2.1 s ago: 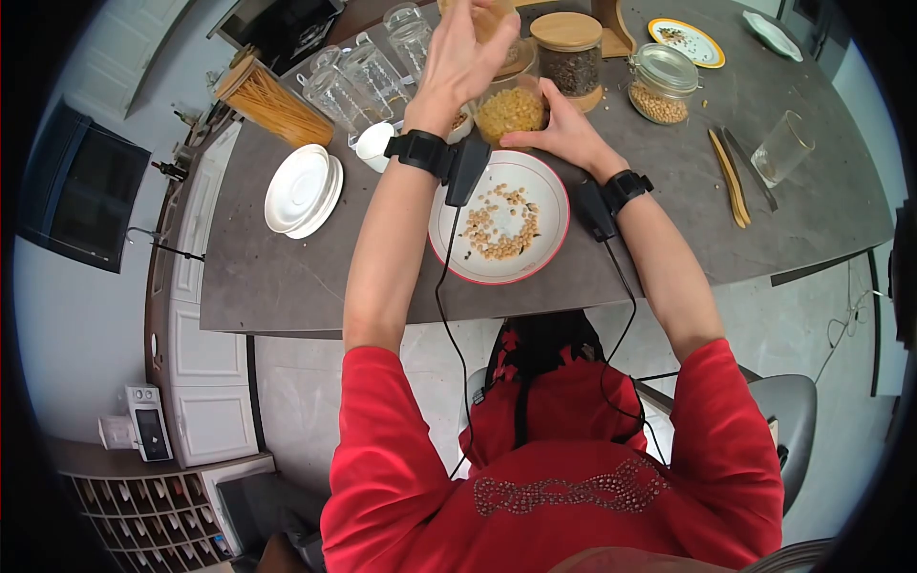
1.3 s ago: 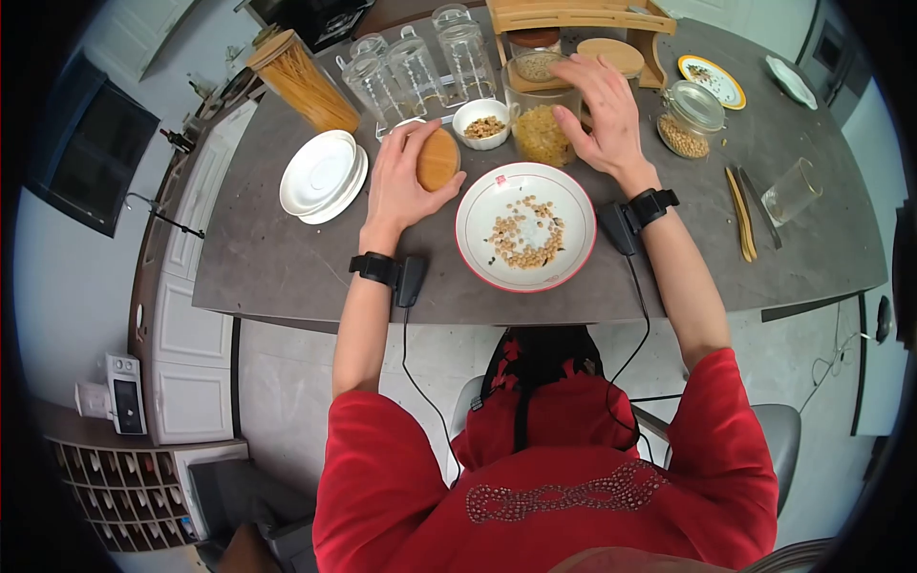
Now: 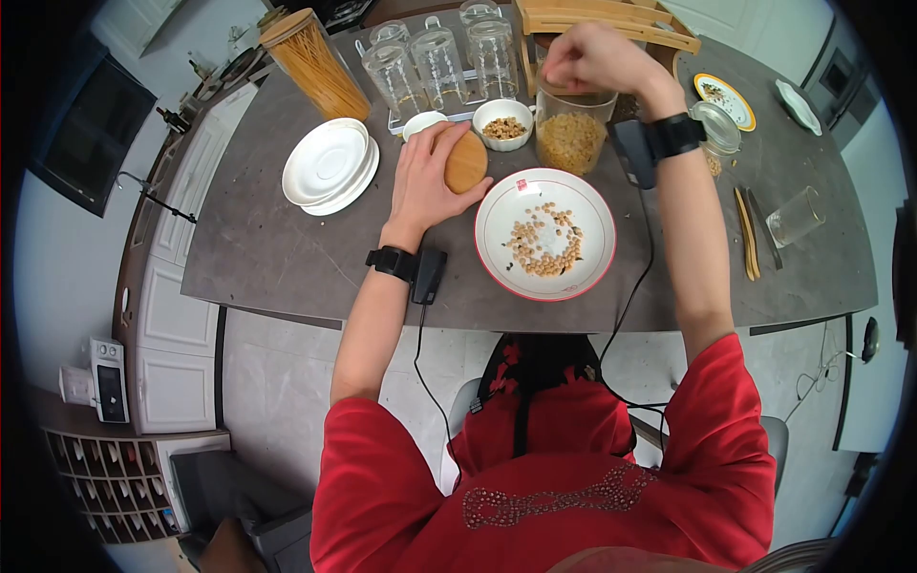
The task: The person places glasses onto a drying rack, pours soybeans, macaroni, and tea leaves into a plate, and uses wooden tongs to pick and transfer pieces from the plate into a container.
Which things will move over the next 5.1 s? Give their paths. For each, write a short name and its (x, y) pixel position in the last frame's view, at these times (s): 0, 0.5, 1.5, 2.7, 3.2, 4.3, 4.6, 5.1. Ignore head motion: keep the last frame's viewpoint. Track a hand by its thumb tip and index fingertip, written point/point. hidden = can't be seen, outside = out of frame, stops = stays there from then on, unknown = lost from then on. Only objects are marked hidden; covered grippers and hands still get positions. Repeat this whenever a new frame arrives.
single macaroni piece: hidden hidden (558, 167) (560, 178) (559, 180) (558, 184) (557, 184) (550, 198)
left hand: (485, 181)/(468, 125) (484, 176)/(476, 145) (548, 174)/(552, 162) (552, 182)/(553, 171) (549, 183)/(551, 170) (549, 189)/(553, 177) (546, 188)/(551, 177) (518, 155)/(517, 154)
right hand: (561, 77)/(552, 73) (609, 142)/(595, 124) (568, 177)/(576, 168) (573, 183)/(567, 165) (575, 185)/(563, 168) (578, 187)/(564, 174) (576, 190)/(562, 176) (566, 200)/(568, 189)

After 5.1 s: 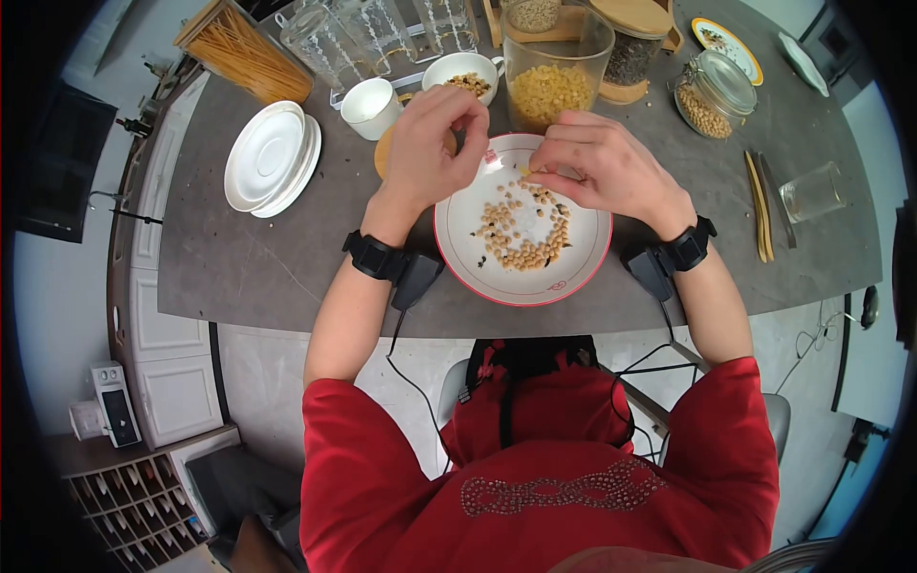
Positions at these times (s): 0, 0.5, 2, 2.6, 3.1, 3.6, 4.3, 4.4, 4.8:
glass macaroni jar: (555, 72) (553, 70) (566, 100) (565, 102) (567, 102) (568, 100) (567, 101) (567, 101) (561, 98)
single macaroni piece: (524, 172) (502, 191) (502, 191) hidden hidden hidden hidden hidden hidden
left hand: (478, 123)/(476, 122) (460, 106)/(458, 105) (430, 98)/(429, 97) (431, 97)/(428, 97) (430, 96)/(429, 94) (431, 96)/(428, 95) (429, 95)/(428, 95) (430, 95)/(428, 95) (464, 134)/(457, 138)
right hand: (544, 178)/(545, 164) (553, 121)/(601, 49) (602, 109)/(609, 73) (603, 109)/(604, 74) (600, 107)/(610, 75) (595, 108)/(615, 72) (594, 108)/(612, 68) (594, 108)/(612, 67) (599, 107)/(605, 64)

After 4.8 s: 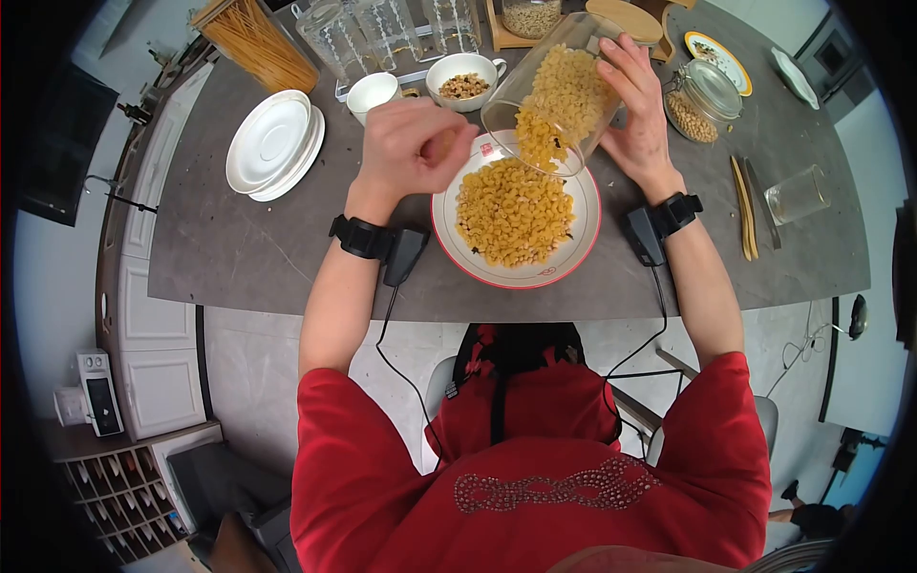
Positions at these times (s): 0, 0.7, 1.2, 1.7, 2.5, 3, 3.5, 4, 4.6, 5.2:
glass macaroni jar: (556, 95) (555, 94) (555, 93) (553, 95) (553, 98) (563, 67) (564, 69) (556, 86) stops
left hand: (465, 124)/(459, 127) (491, 151)/(514, 140) (493, 147)/(511, 138) (495, 150)/(517, 137) (454, 113)/(465, 114) (422, 85)/(410, 86) (461, 126)/(420, 95) (465, 136)/(430, 93) stops
right hand: (591, 107)/(597, 64) (593, 105)/(592, 66) (592, 106)/(597, 59) (594, 103)/(589, 69) (585, 111)/(595, 52) (553, 126)/(597, 46) (554, 122)/(595, 60) (573, 111)/(609, 46) (586, 108)/(604, 69) (592, 107)/(587, 76)

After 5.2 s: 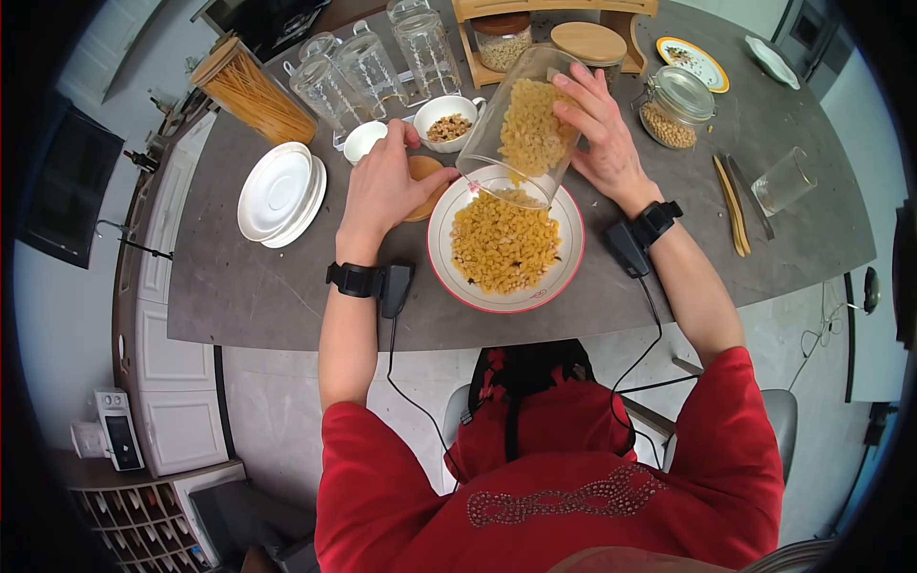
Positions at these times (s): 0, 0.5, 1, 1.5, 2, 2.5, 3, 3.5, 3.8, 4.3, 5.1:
right hand: (566, 133)/(551, 107) (568, 132)/(551, 107) (569, 134)/(558, 99) (570, 133)/(564, 95) (568, 134)/(564, 92) (570, 131)/(568, 91) (567, 133)/(566, 95) (568, 132)/(562, 100) (568, 132)/(563, 93) (565, 131)/(567, 89) (564, 131)/(559, 86)

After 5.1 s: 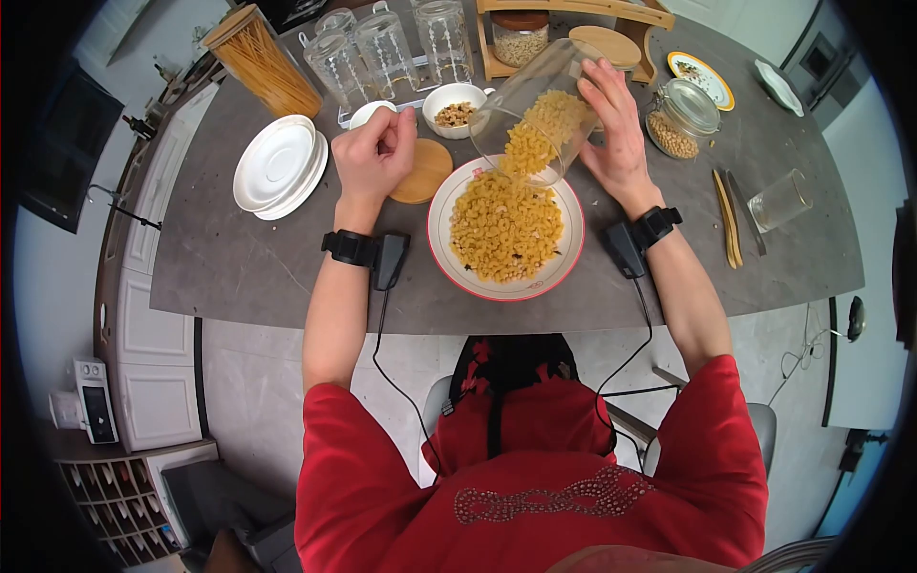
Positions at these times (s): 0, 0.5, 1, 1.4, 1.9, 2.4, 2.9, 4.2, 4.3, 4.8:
glass macaroni jar: (537, 112) (536, 111) (549, 90) (543, 95) stops
round bamboo jar lid: (421, 170) (421, 170) (421, 170) (421, 172) (422, 167) (421, 172) (413, 142) (548, 54) stops
left hand: (409, 110)/(395, 138) (411, 110)/(396, 138) (412, 109)/(399, 131) (440, 150)/(428, 135) (432, 191)/(430, 138) (422, 207)/(429, 142) (424, 175)/(428, 109) (561, 78)/(567, 37) (559, 76)/(568, 39) (544, 79)/(559, 39)
right hand: (573, 128)/(577, 83) (568, 132)/(584, 72) (534, 150)/(578, 76) stops

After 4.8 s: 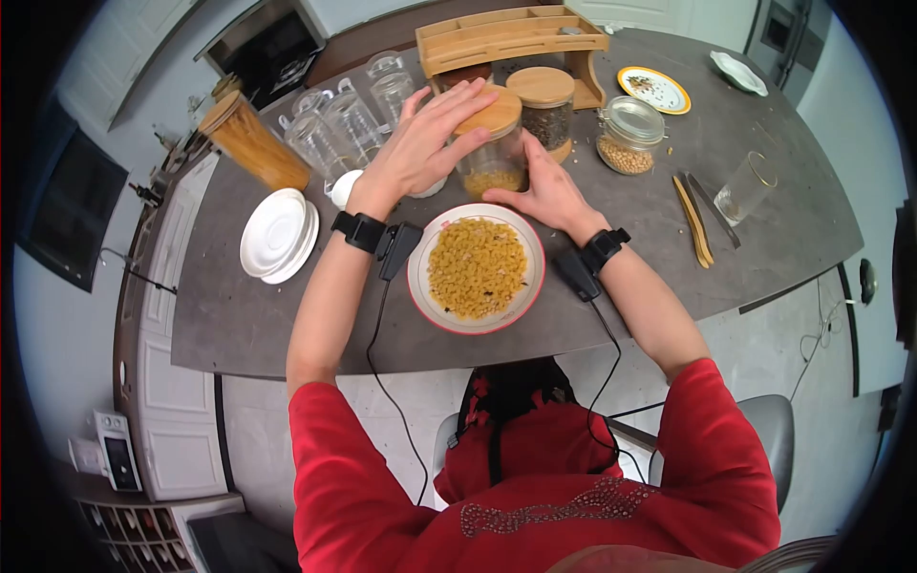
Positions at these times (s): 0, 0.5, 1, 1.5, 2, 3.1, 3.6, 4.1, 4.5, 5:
left hand: (479, 136)/(489, 95) (379, 196)/(383, 179) (401, 228)/(403, 206) (412, 231)/(408, 212) (399, 303)/(329, 254) (413, 336)/(375, 284) (401, 360)/(336, 298) (417, 315)/(371, 244) (377, 221)/(343, 205) (378, 203)/(358, 187)
right hand: (488, 196)/(515, 127) (519, 162)/(532, 118) (531, 200)/(521, 193) (521, 208)/(509, 211) (523, 216)/(519, 221) (529, 212)/(532, 210) (518, 210)/(515, 209) (530, 184)/(514, 179) (534, 187)/(522, 176) (544, 172)/(538, 159)

